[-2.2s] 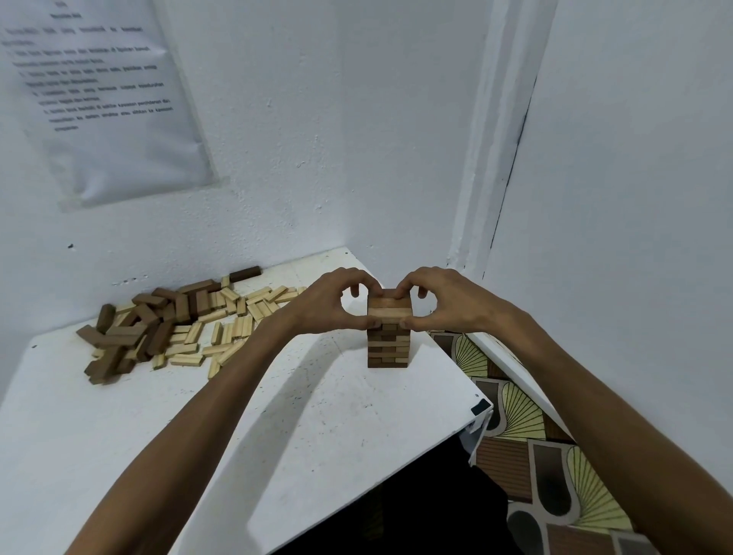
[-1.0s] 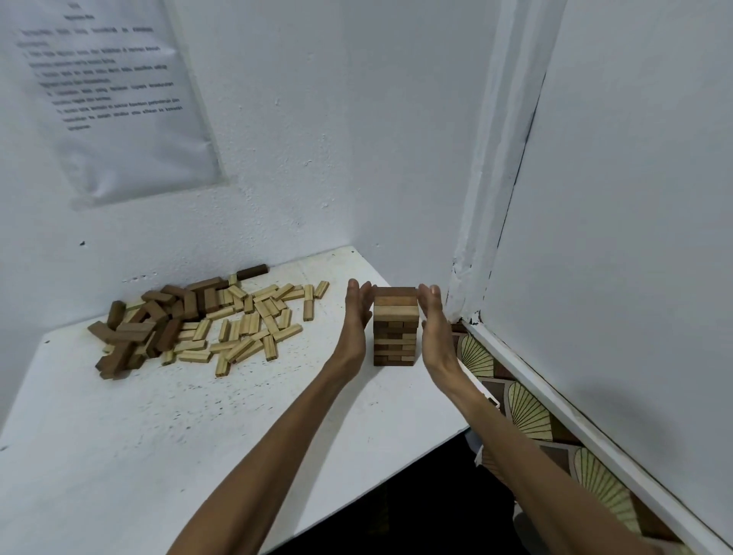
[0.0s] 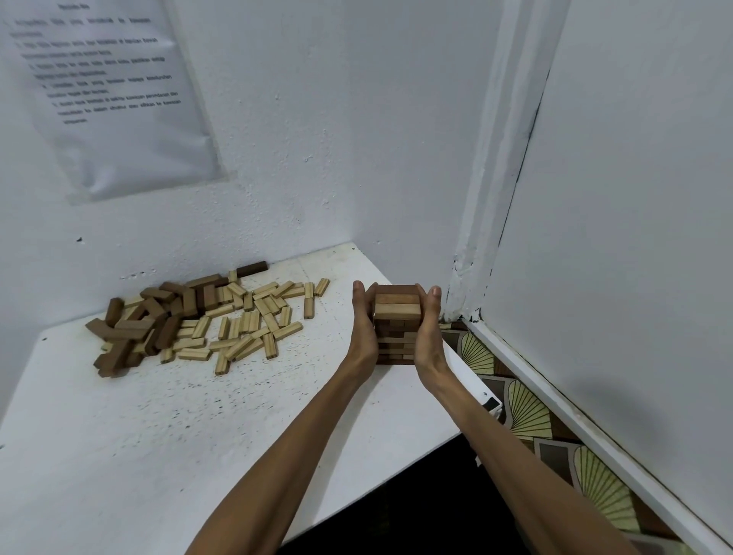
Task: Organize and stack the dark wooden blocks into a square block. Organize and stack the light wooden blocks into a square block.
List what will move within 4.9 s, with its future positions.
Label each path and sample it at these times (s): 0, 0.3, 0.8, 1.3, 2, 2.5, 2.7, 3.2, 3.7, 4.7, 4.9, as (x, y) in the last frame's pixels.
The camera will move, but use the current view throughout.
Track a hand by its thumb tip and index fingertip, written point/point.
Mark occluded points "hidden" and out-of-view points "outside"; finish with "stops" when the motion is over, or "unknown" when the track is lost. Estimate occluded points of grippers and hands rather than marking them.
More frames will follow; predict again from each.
dark brown wooden block: (252, 268) (252, 268) (252, 268) (252, 268) (252, 268) (252, 268) (247, 270) (253, 274) (252, 276) (288, 398) (292, 406)
tan wooden block: hidden hidden hidden hidden hidden hidden hidden hidden (209, 295) (258, 410) (264, 421)
dark brown wooden block: hidden hidden hidden hidden hidden hidden hidden hidden (197, 299) (236, 385) (248, 410)
left hand: (362, 283)/(404, 297) (366, 292)/(410, 302) (346, 286)/(364, 286) (325, 284)/(322, 268) (210, 317)/(203, 302) (209, 315)/(208, 283) (210, 310)/(210, 280) (201, 287)/(201, 271) (214, 307)/(206, 288) (268, 430)/(252, 405) (276, 442)/(260, 413)
right hand: (434, 282)/(403, 285) (431, 291)/(387, 299) (433, 279)/(429, 272) (365, 285)/(370, 257) (259, 318)/(259, 292) (245, 282)/(243, 268) (255, 281)/(251, 269) (260, 273)/(263, 267) (259, 276)/(260, 271) (299, 408)/(298, 403) (305, 421)/(305, 414)

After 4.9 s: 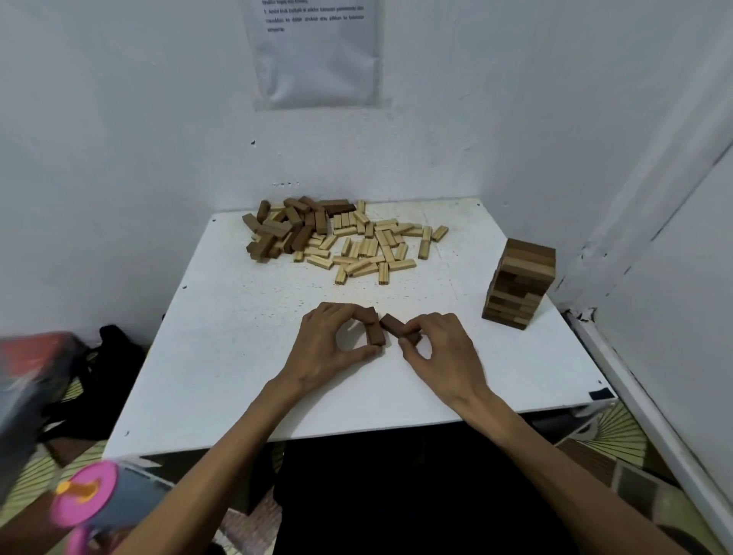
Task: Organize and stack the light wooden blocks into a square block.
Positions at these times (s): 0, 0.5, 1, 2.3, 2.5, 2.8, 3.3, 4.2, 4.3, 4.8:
dark brown wooden block: (396, 327) (396, 327) (394, 328) (393, 337) (398, 335) (418, 302) (514, 250) (551, 253) stops
tan wooden block: (374, 330) (376, 332) (380, 330) (378, 337) (382, 335) (401, 300) (497, 245) (534, 249) stops
dark brown wooden block: (363, 316) (361, 331) (365, 334) (363, 338) (366, 336) (385, 300) (480, 243) (518, 244) stops
left hand: (381, 350)/(372, 322) (366, 352)/(364, 322) (365, 350)/(362, 311) (378, 356)/(372, 327) (383, 353)/(379, 324) (394, 321)/(397, 291) (486, 262)/(492, 235) (530, 264)/(534, 225) (530, 263)/(533, 225) (530, 250)/(527, 221)
right hand: (406, 343)/(407, 337) (392, 343)/(400, 335) (370, 352)/(387, 318) (385, 353)/(380, 325) (391, 351)/(388, 324) (408, 319)/(409, 291) (503, 263)/(508, 237) (535, 269)/(542, 233) (535, 269)/(540, 233) (545, 258)/(548, 223)

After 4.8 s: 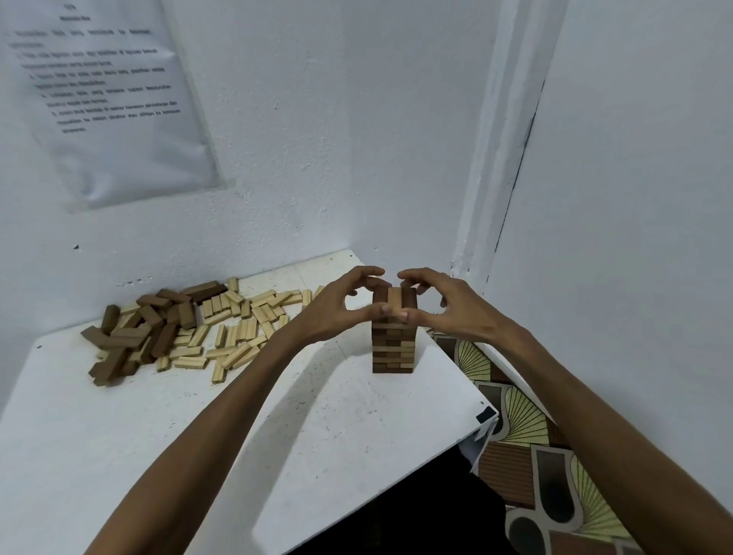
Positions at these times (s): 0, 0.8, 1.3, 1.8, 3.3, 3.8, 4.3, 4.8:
left hand: (389, 306)/(383, 276) (385, 324)/(379, 281) (385, 324)/(378, 281) (395, 323)/(387, 277) (383, 337)/(377, 287) (388, 336)/(377, 284) (370, 319)/(365, 276) (273, 323)/(268, 296)
right hand: (402, 311)/(400, 275) (404, 323)/(404, 278) (404, 323)/(404, 280) (403, 331)/(404, 280) (402, 335)/(405, 283) (404, 336)/(406, 284) (397, 304)/(399, 262) (303, 318)/(294, 277)

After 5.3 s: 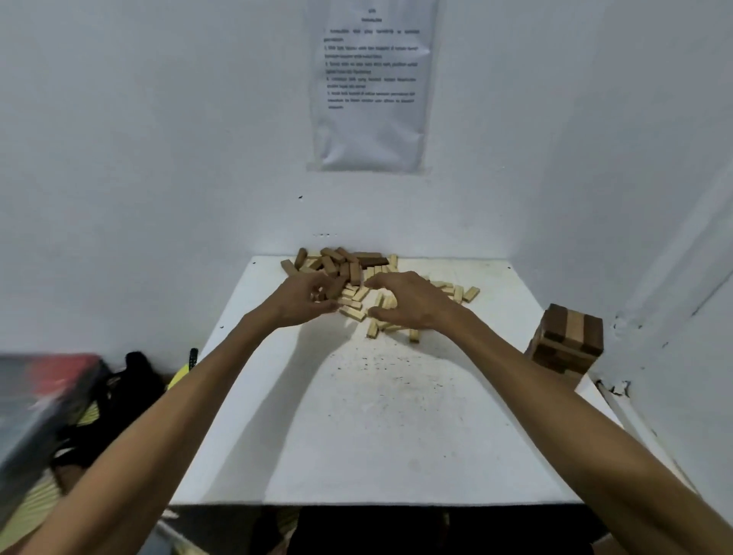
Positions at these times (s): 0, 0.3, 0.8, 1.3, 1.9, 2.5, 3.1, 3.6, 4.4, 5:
light brown wooden block: hidden hidden hidden (356, 286) (379, 388) (374, 391) (369, 389) (371, 386) (363, 395) (363, 396)
medium brown wooden block: hidden hidden (333, 283) (338, 290) (355, 380) (357, 385) (352, 386) (356, 385) (362, 383) (363, 384)
dark brown wooden block: hidden hidden hidden (329, 288) (342, 377) (344, 373) (339, 368) (345, 372) (360, 371) (363, 372)
left hand: (335, 306)/(332, 293) (328, 299)/(321, 291) (335, 292)/(320, 284) (337, 302)/(323, 289) (351, 398)/(345, 370) (337, 386)/(338, 372) (321, 360)/(326, 355) (337, 364)/(337, 376) (349, 408)/(357, 361) (349, 408)/(353, 367)
right hand: (372, 311)/(367, 282) (358, 296)/(355, 277) (351, 284)/(346, 259) (352, 295)/(356, 278) (375, 403)/(379, 375) (368, 405)/(375, 375) (361, 404)/(371, 374) (362, 405)/(370, 372) (370, 406)/(368, 359) (372, 408)/(369, 367)

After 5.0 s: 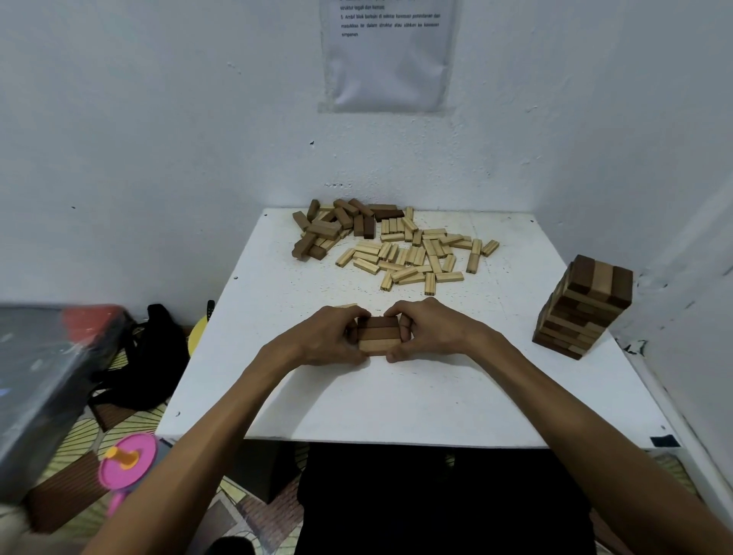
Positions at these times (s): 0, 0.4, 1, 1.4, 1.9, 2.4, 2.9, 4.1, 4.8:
light brown wooden block: (379, 346) (379, 345) (394, 330) (463, 284) (575, 266) (605, 275) stops
medium brown wooden block: (379, 334) (379, 333) (394, 320) (465, 273) (579, 255) (609, 266) stops
dark brown wooden block: (379, 323) (380, 322) (395, 309) (465, 262) (581, 245) (612, 255) stops
left hand: (365, 357)/(370, 318) (372, 357)/(367, 331) (382, 343)/(381, 316) (448, 296)/(449, 269) (554, 274)/(558, 248) (581, 279)/(591, 255) (587, 279)/(594, 257) (588, 282)/(593, 258) (577, 223)/(568, 242)
right hand: (388, 357)/(385, 319) (387, 356)/(385, 315) (412, 341)/(402, 314) (481, 297)/(475, 267) (591, 284)/(589, 251) (620, 295)/(620, 261) (619, 296)/(621, 262) (619, 298)/(621, 264) (692, 256)/(641, 257)

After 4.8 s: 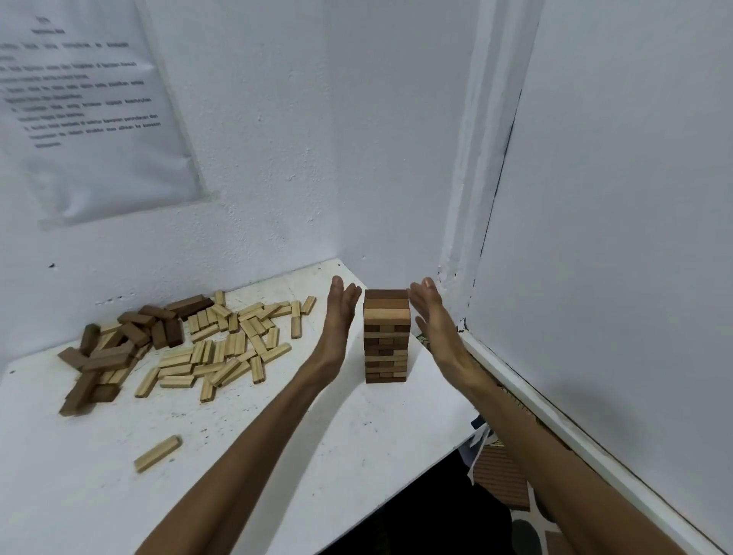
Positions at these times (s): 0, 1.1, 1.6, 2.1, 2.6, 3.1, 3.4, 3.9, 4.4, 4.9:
left hand: (344, 278)/(357, 285) (352, 294)/(392, 300) (335, 262)/(343, 260) (339, 288)/(351, 292) (352, 310)/(394, 308) (346, 305)/(370, 297) (350, 292)/(349, 280) (289, 303)/(285, 282) (147, 367)/(145, 355) (82, 398)/(72, 384)
right hand: (423, 280)/(407, 281) (418, 288)/(385, 290) (405, 270)/(412, 247) (425, 295)/(407, 291) (413, 311)/(406, 298) (408, 312)/(417, 294) (401, 303)/(424, 266) (323, 311)/(323, 264) (201, 360)/(195, 317) (130, 380)/(121, 349)

